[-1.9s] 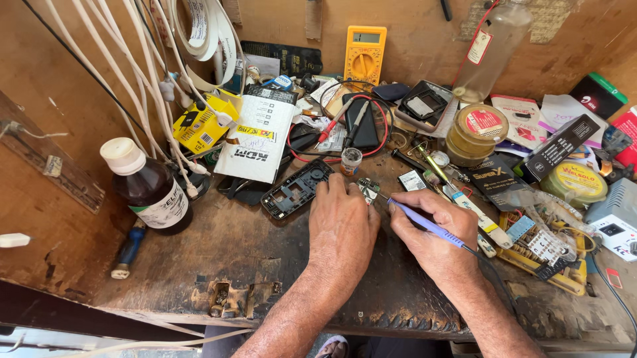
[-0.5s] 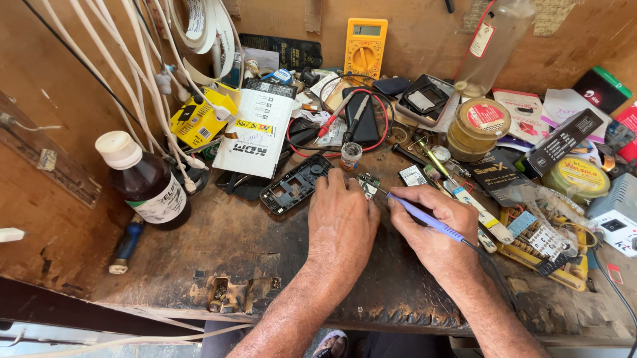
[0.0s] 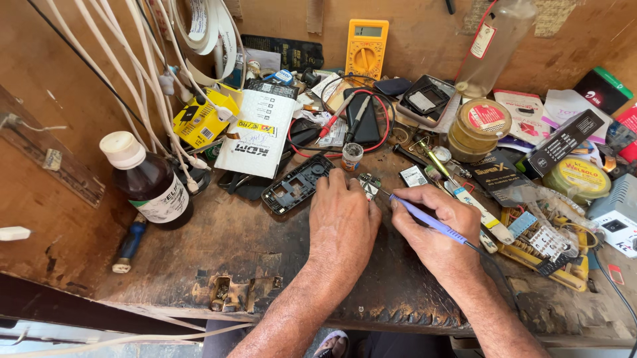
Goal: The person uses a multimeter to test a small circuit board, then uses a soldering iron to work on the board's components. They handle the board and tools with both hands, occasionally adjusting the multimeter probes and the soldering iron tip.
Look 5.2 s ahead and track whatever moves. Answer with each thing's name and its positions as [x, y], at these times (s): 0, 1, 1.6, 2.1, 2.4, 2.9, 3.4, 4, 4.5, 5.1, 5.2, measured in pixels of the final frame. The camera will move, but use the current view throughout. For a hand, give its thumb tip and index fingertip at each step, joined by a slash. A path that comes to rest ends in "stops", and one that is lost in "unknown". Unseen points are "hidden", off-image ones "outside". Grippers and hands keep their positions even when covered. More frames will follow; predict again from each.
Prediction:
purple-handled soldering iron: [426, 218] [467, 204] [461, 211] [462, 215] [455, 206] [458, 202] [450, 201] [442, 204] stops
small green circuit board: [368, 188] [371, 179] [370, 174] [369, 176] [365, 183] [353, 193] stops
left hand: [369, 205]/[352, 194] [368, 181]/[369, 164] [367, 175]/[368, 159] [366, 177]/[368, 160] [365, 179]/[363, 165] [360, 183]/[355, 175] [361, 180]/[359, 173] stops
right hand: [396, 206]/[398, 192] [442, 182]/[450, 167] [431, 190]/[437, 173] [427, 193]/[431, 181] [425, 190]/[429, 174] [429, 188]/[424, 183] [419, 186]/[416, 179] [410, 190]/[409, 183] stops

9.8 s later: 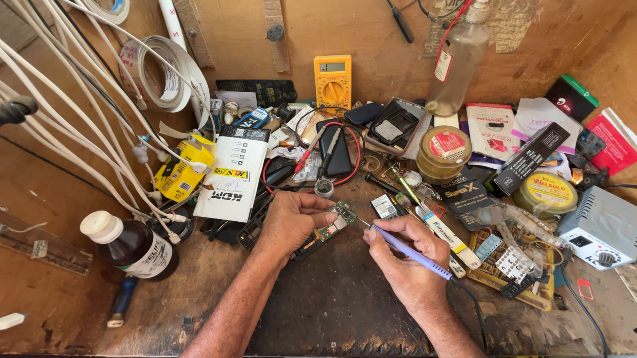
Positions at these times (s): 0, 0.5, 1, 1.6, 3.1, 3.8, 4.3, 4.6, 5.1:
right hand: [372, 234]/[376, 227] [371, 235]/[374, 227] [371, 234]/[375, 226] [382, 230]/[386, 219] [369, 234]/[373, 226] [368, 235]/[372, 226] [370, 236]/[373, 227] [378, 233]/[382, 225] [385, 229]/[388, 214]

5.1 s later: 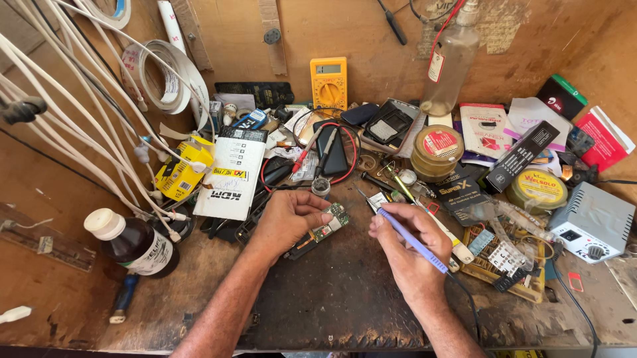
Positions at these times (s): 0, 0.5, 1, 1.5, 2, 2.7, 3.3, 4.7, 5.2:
purple-handled soldering iron: [408, 237] [407, 237] [403, 232] [398, 230] [397, 232] [392, 232] [392, 232] [397, 232] [397, 235]
small green circuit board: [322, 229] [326, 225] [328, 218] [328, 211] stops
left hand: [330, 220]/[329, 207] [336, 235]/[328, 203] [330, 229]/[326, 188] [330, 222]/[323, 196] stops
right hand: [380, 222]/[383, 207] [379, 223]/[381, 213] [376, 221]/[376, 215] [371, 219]/[370, 214] stops

